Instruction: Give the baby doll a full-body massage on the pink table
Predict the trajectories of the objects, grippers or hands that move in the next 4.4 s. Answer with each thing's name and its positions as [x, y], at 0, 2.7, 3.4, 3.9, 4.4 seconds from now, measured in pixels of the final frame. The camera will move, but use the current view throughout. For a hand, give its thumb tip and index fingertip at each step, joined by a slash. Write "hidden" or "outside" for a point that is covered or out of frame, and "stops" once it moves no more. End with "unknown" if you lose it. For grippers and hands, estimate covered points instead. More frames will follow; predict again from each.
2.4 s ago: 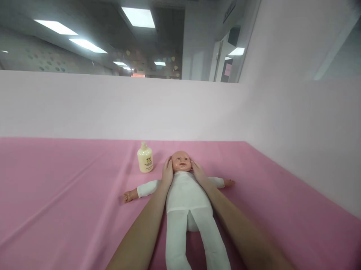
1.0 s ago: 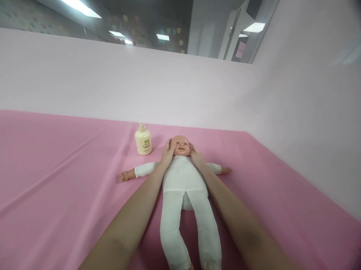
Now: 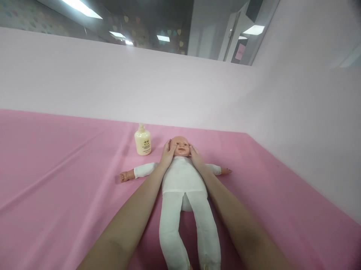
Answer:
left hand: [175, 144]/[172, 139] [172, 143]/[172, 139] [176, 145]/[172, 140] [182, 150]/[172, 139] [178, 146]/[171, 140]

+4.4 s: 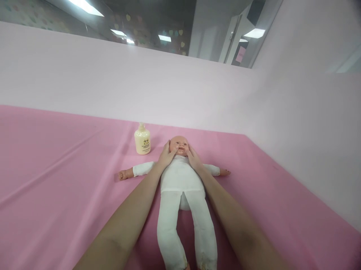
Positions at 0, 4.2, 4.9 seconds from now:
left hand: [177, 146]/[170, 140] [176, 154]/[172, 138] [175, 154]/[170, 138]
right hand: [186, 148]/[185, 142] [180, 155]/[184, 143] [185, 155]/[186, 143]

